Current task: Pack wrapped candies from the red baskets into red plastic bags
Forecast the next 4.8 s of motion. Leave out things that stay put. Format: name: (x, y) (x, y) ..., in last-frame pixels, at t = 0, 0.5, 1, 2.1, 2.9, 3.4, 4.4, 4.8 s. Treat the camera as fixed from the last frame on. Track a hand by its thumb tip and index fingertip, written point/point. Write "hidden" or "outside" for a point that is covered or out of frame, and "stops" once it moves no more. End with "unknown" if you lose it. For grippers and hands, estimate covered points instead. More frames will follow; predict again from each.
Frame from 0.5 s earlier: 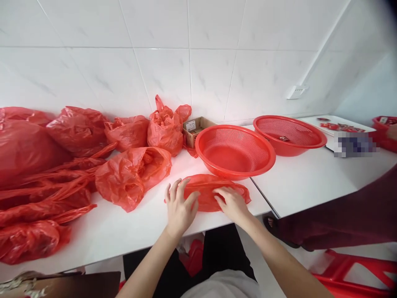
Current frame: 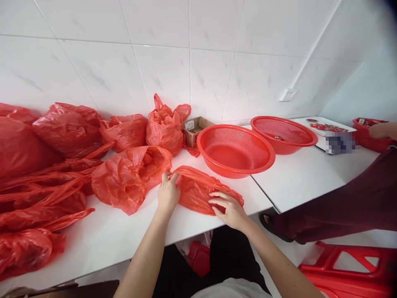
red plastic bag for candies: (203, 191) (203, 192) (206, 207) (252, 190) (199, 237) (206, 220) (199, 202) (193, 198)
red perforated basket: (283, 134) (283, 134) (283, 134) (290, 117) (206, 166) (247, 157) (251, 152) (251, 152)
red candy packet with yellow emblem: hidden hidden hidden (268, 125) (268, 125) (268, 125) (221, 148) (203, 190)
left hand: (173, 185)/(178, 175) (175, 190)/(182, 177) (175, 203)/(178, 190) (227, 174)/(230, 162) (166, 216)/(166, 204) (175, 203)/(170, 192) (177, 206)/(162, 192) (178, 207)/(163, 189)
right hand: (216, 207)/(207, 203) (217, 200)/(215, 181) (276, 145)/(268, 142) (313, 146)/(301, 143) (242, 183)/(231, 189) (254, 183)/(244, 177) (222, 156)/(214, 150) (207, 193)/(201, 183)

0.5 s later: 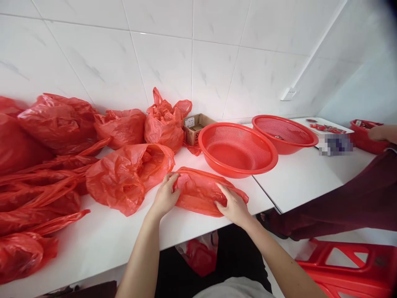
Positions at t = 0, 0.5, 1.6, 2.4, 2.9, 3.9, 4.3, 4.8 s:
red plastic bag for candies: (203, 191) (206, 206) (252, 189) (200, 236) (206, 220) (199, 201) (194, 198) (200, 193)
red perforated basket: (285, 134) (285, 134) (293, 116) (207, 164) (249, 156) (255, 151) stops
red candy packet with yellow emblem: hidden hidden (273, 124) (273, 124) (273, 124) (225, 148) (204, 191) (207, 186)
small dark wrapped candy: hidden hidden (232, 139) (232, 139) (232, 139) (232, 139) (232, 139) (225, 143)
left hand: (176, 189)/(182, 175) (176, 203)/(178, 189) (228, 174)/(231, 161) (167, 217)/(166, 203) (176, 204)/(170, 191) (178, 206)/(162, 191) (179, 207)/(163, 189) (180, 207)/(164, 185)
right hand: (218, 200)/(216, 180) (281, 145)/(272, 142) (320, 147)/(307, 144) (247, 184)/(236, 190) (257, 183)/(246, 177) (228, 156)/(219, 149) (209, 193)/(202, 182) (223, 148)/(220, 145)

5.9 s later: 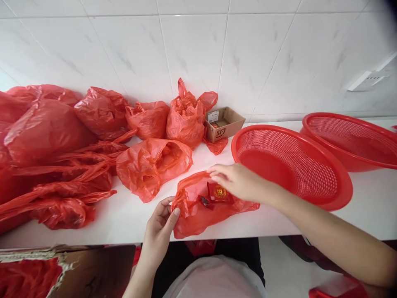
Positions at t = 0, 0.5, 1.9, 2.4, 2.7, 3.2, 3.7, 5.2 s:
red plastic bag for candies: (208, 204) (213, 203) (211, 204) (213, 202) (212, 202) (205, 203) (211, 203) (205, 192)
maroon and white candy packet: (276, 189) (276, 189) hidden hidden (250, 165) (213, 191) (201, 197) hidden
left hand: (180, 207)/(179, 200) (181, 208)/(180, 199) (176, 207)/(173, 207) (178, 202)/(180, 196) (176, 203)/(177, 194) (175, 205)/(175, 195) (174, 208)/(172, 195) (208, 170)/(211, 118)

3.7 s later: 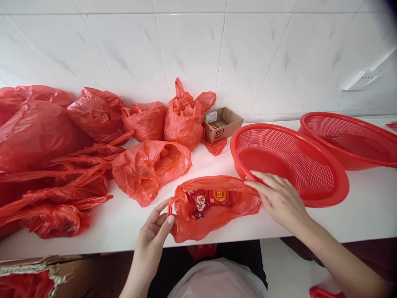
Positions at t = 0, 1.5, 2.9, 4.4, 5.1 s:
red plastic bag for candies: (211, 207) (210, 206) (204, 197) (204, 188) (203, 192)
left hand: (172, 214)/(170, 199) (209, 177)/(210, 120) (187, 170)/(191, 176) (187, 181)/(191, 181) (180, 186)/(183, 187)
right hand: (260, 187)/(247, 181) (233, 141)/(233, 135) (212, 158)/(216, 170) (216, 174)/(214, 173) (216, 173)/(223, 178)

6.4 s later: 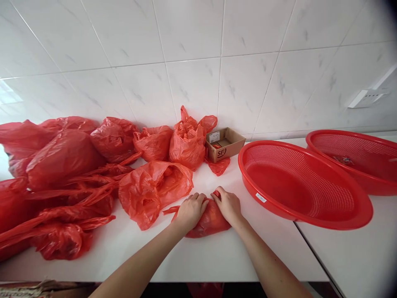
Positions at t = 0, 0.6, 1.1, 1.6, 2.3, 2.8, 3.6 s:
red plastic bag for candies: (208, 218) (202, 227) (82, 254) (52, 257) (58, 256) (63, 256) (50, 261)
left hand: (206, 201)/(205, 203) (206, 212)/(201, 217) (70, 245)/(80, 239) (29, 245)/(48, 240) unknown
right hand: (214, 194)/(217, 198) (215, 193)/(218, 197) (216, 196)/(219, 199) (216, 196)/(219, 199) (213, 197)/(216, 200) (206, 198)/(210, 202) (152, 264)/(150, 262)

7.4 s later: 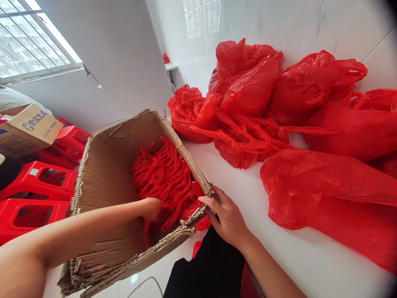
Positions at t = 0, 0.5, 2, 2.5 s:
small knotted red plastic bag: (239, 151) (239, 151) (134, 226) hidden

